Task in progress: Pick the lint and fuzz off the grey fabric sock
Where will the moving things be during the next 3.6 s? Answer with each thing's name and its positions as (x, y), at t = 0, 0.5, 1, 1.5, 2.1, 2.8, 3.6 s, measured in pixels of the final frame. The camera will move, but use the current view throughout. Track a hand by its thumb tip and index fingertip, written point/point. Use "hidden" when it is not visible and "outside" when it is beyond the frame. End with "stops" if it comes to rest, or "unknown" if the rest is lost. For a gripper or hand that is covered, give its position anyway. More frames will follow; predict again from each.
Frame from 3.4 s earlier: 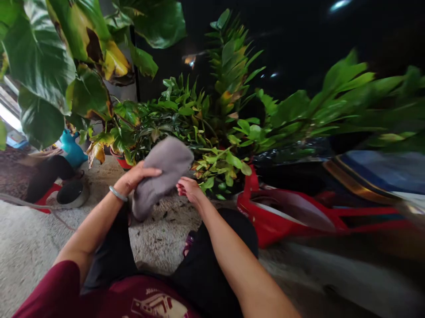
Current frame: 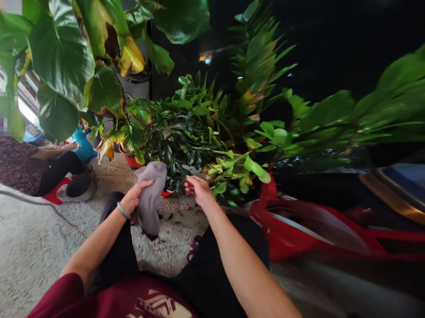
grey fabric cloth (sock-like): (151, 196) (152, 170) (158, 154) (173, 172) (164, 189) (168, 167) (172, 189)
left hand: (154, 183)/(156, 185) (151, 161)/(153, 163) (154, 154)/(157, 151) (175, 170)/(175, 165) (169, 187)/(170, 182) (168, 167)/(169, 162) (178, 187)/(176, 183)
right hand: (183, 175)/(187, 181) (182, 177)/(187, 181) (183, 178)/(186, 181) (179, 185)/(182, 187) stops

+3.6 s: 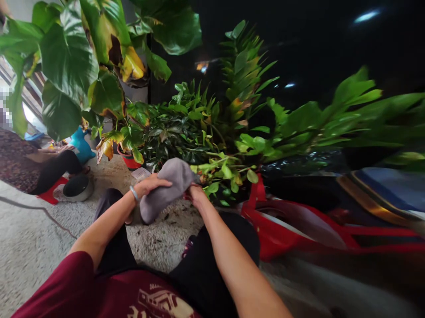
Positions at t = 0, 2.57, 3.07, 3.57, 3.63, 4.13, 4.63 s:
grey fabric cloth (sock-like): (167, 187) (150, 185) (158, 179) (167, 172) (170, 166) (174, 173) (162, 197)
left hand: (173, 185)/(172, 182) (152, 176)/(152, 176) unknown

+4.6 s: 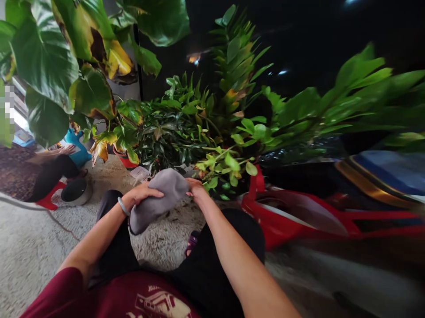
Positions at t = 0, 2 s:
grey fabric cloth (sock-like): (159, 198) (129, 161)
left hand: (163, 194)/(164, 189) (124, 161)/(124, 155)

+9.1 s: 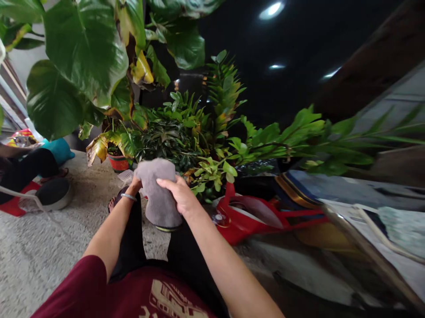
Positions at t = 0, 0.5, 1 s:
grey fabric cloth (sock-like): (160, 193) (156, 201) (159, 203)
right hand: (155, 182)/(157, 180) (152, 187)/(154, 186) (158, 192)/(160, 193)

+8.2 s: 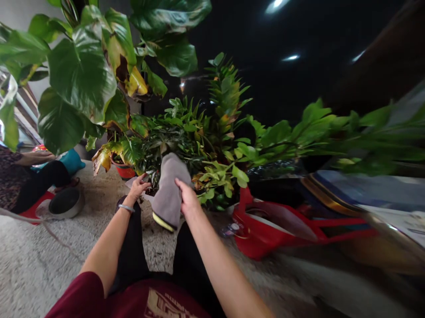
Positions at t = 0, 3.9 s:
grey fabric cloth (sock-like): (171, 190) (154, 196)
right hand: (173, 179)/(173, 180) (149, 191)/(150, 190)

